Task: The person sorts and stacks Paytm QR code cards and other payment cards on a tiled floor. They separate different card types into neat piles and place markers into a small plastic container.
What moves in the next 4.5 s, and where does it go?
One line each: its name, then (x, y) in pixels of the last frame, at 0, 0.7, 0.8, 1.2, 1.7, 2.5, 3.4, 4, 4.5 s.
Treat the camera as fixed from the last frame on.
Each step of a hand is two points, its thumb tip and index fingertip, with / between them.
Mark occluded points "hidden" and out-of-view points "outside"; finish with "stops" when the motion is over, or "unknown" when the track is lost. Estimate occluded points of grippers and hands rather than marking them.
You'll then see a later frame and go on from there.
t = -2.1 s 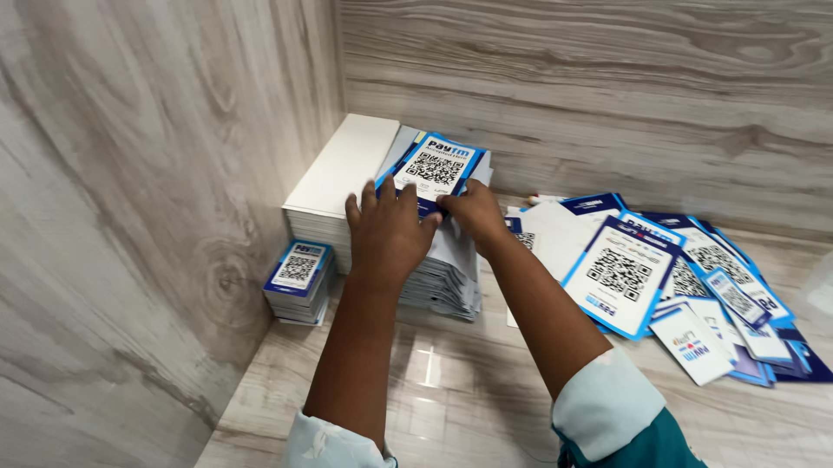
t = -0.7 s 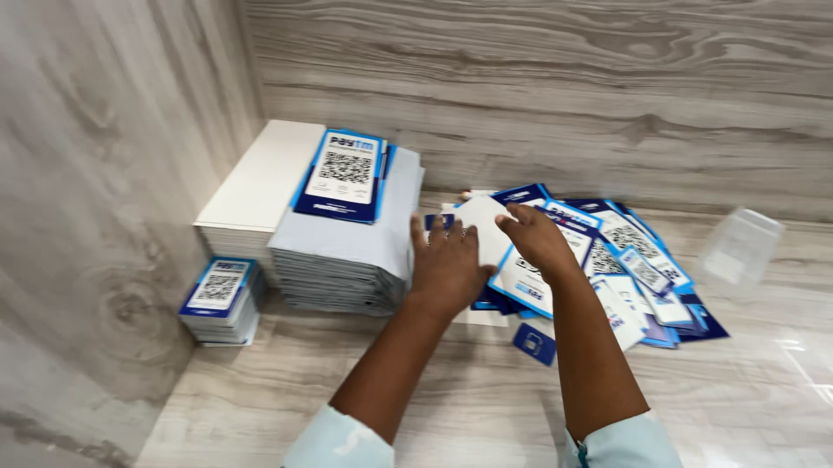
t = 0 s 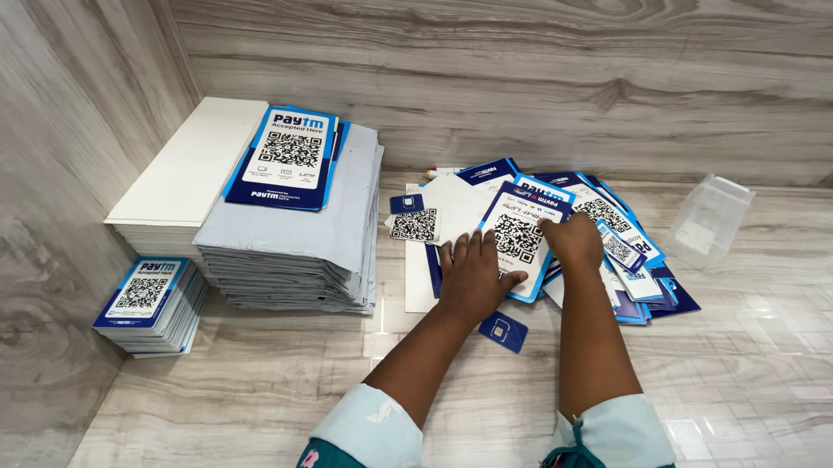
bunch of large blue Paytm QR cards: (521, 238) (532, 223) (541, 208) (479, 211) (513, 153) (503, 244) (526, 149) (490, 155) (445, 195)
left hand: (525, 277)/(488, 232) (522, 293)/(492, 238) (519, 285)/(486, 230) (452, 228)/(429, 202) (425, 227)/(428, 214) (470, 224)/(449, 218) (477, 214)/(421, 167) (478, 224)/(427, 175) (393, 195)/(408, 177)
right hand: (540, 223)/(563, 233) (548, 204)/(555, 191) (559, 189)/(567, 177) (496, 176)/(491, 164) (546, 141)/(539, 118) (491, 256)/(529, 216) (528, 170)/(539, 145) (493, 214)/(497, 188) (488, 159)/(494, 158)

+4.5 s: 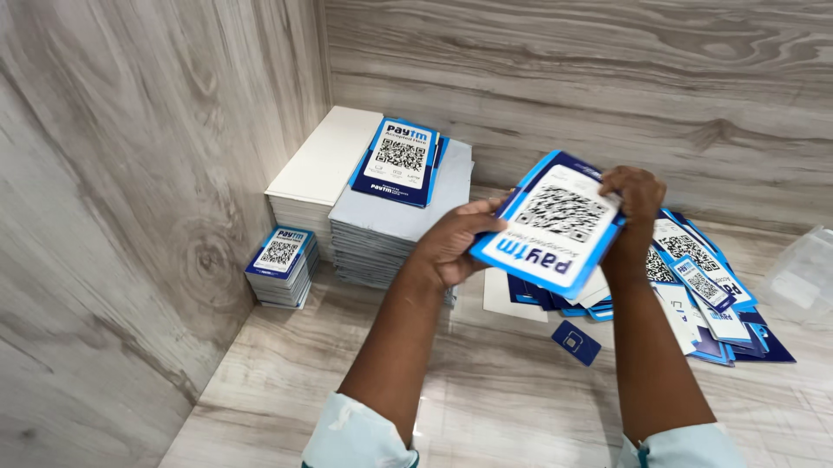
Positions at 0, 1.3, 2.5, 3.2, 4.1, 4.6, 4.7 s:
bunch of large blue Paytm QR cards: (553, 221) (395, 157) stops
bunch of large Paytm Accepted Here cards: hidden (549, 238) (567, 247) (578, 195) (580, 197) (556, 224) (558, 248)
left hand: (505, 216)/(515, 202) (384, 194)/(371, 176) (592, 341)/(555, 279) (590, 312)/(553, 255) (558, 262)/(520, 198) (514, 201)/(535, 202) (515, 215)/(537, 221)
right hand: (595, 193)/(601, 192) (390, 203)/(419, 162) (571, 273)/(610, 258) (616, 215)/(622, 209) (570, 249)/(580, 218) (586, 234)/(591, 233) (585, 236)/(602, 230)

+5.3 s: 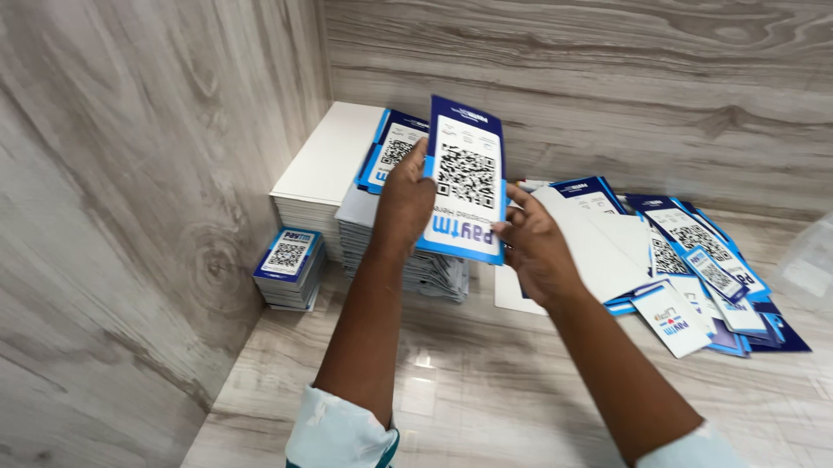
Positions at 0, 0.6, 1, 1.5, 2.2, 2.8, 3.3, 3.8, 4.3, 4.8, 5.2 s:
bunch of large Paytm Accepted Here cards: (465, 179) (338, 130) (318, 227) stops
bunch of Paytm cards with yellow strip: (592, 241) (592, 241) (592, 241) (592, 241) (575, 261) (567, 282) (606, 304) (638, 406) outside (572, 431) (473, 317)
left hand: (431, 183)/(419, 138) (366, 187)/(334, 155) (377, 193)/(338, 158) (601, 330)/(574, 273) (608, 350)/(572, 291) (616, 386)/(571, 319) (650, 387)/(593, 325) (624, 409)/(629, 387) (653, 465)/(638, 447) outside/(555, 421) (458, 404)/(412, 322)
right hand: (494, 221)/(499, 186) (353, 141)/(362, 152) (390, 129)/(404, 117) (605, 269)/(621, 250) (601, 282)/(628, 266) (599, 310)/(631, 300) (647, 331)/(644, 316) (681, 405)/(678, 361) outside/(653, 463) outside/(598, 454) (503, 369)/(514, 324)

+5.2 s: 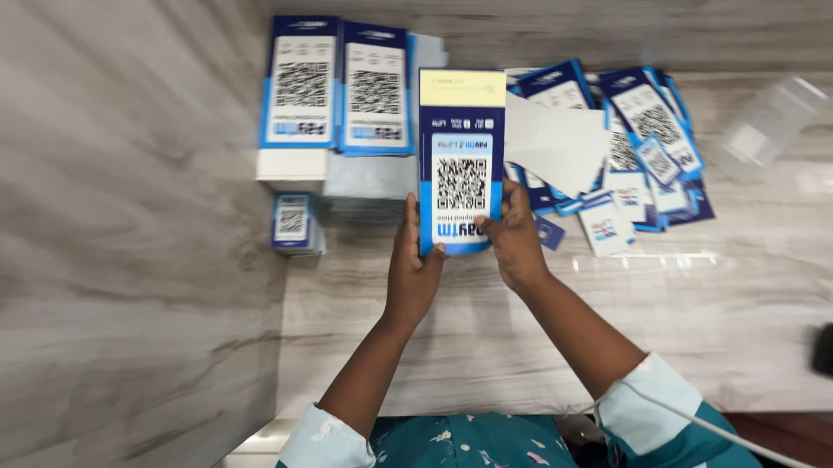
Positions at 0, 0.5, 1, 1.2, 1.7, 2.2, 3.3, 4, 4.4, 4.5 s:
bunch of Paytm cards with yellow strip: (461, 162) (396, 78) (378, 78) (374, 81) (374, 81) (374, 81) (374, 81) (374, 81) hidden hidden
card bunch with red Airtel QR card: (553, 140) (553, 140) (553, 140) (553, 140) (566, 122) (563, 132) (536, 225) (415, 87) (373, 64) (373, 67)
left hand: (442, 247)/(408, 194) (377, 182)/(353, 138) (405, 167)/(367, 120) (446, 172)/(414, 120) (583, 175)/(552, 169) (571, 151)/(546, 169) (499, 233)/(503, 213) (390, 174)/(357, 127) (358, 149)/(320, 106) (362, 149)/(318, 104)
right hand: (475, 217)/(488, 182) (393, 108)/(404, 93) (390, 95)/(420, 71) (451, 129)/(470, 106) (577, 167)/(605, 123) (576, 157)/(604, 118) (535, 248)/(532, 235) (439, 132)/(454, 101) (384, 86)/(408, 66) (380, 80)/(404, 64)

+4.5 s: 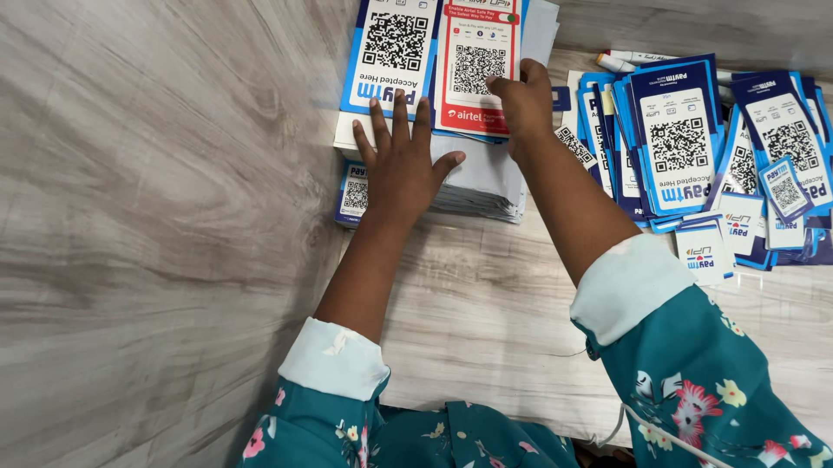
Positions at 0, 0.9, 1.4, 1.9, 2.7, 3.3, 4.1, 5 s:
card bunch with red Airtel QR card: (478, 61) (489, 104) stops
bunch of small Paytm UPI cards: (703, 252) (703, 252) (703, 261) (696, 265) (669, 298) (629, 310) (652, 293) (673, 286)
small white Paytm UPI card: (741, 224) (741, 224) (741, 224) (741, 224) (741, 224) (741, 224) (731, 252) hidden
left hand: (463, 156)/(421, 99) (582, 224)/(573, 153) (680, 319)/(684, 263) (693, 311)/(692, 266) (678, 324)/(681, 286) (644, 346)/(646, 294) (674, 306)/(662, 270) (668, 253)/(684, 247)
right hand: (489, 79)/(514, 63) (576, 153)/(581, 137) (686, 272)/(737, 250) (679, 275)/(730, 260) (638, 303)/(679, 281) (626, 341)/(636, 298) (708, 264)/(732, 267) (744, 262)/(769, 254)

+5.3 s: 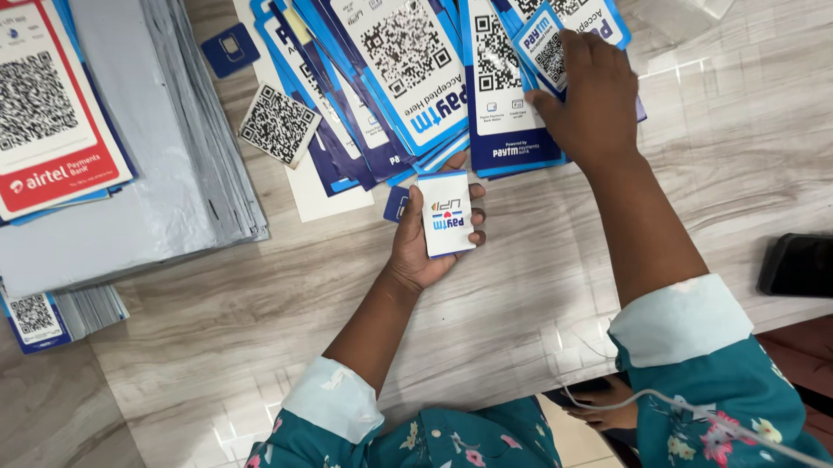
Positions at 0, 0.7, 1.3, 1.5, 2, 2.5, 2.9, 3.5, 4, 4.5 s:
bunch of small Paytm UPI cards: (446, 214) (447, 216) (443, 222) (441, 221) (433, 231) (368, 302) (350, 339) (303, 372) (236, 386) outside
small Paytm QR and UPI cards: (560, 72) (598, 93) (559, 118) (554, 119) (450, 223) (383, 306) hidden hidden hidden hidden
left hand: (407, 185)/(463, 159) (416, 193)/(462, 160) (414, 197)/(456, 162) (412, 198)/(455, 167) (394, 200)/(459, 191) (330, 258)/(396, 239) (305, 290)/(370, 280) (283, 345)/(347, 312) (215, 376)/(275, 332) outside/(83, 374)
right hand: (530, 97)/(567, 30) (606, 123)/(608, 106) (532, 157)/(591, 126) (537, 157)/(586, 126) (439, 259)/(483, 217) (396, 340)/(389, 275) (375, 351)/(319, 314) (303, 407)/(265, 337) (245, 429)/(189, 363) (38, 432)/outside

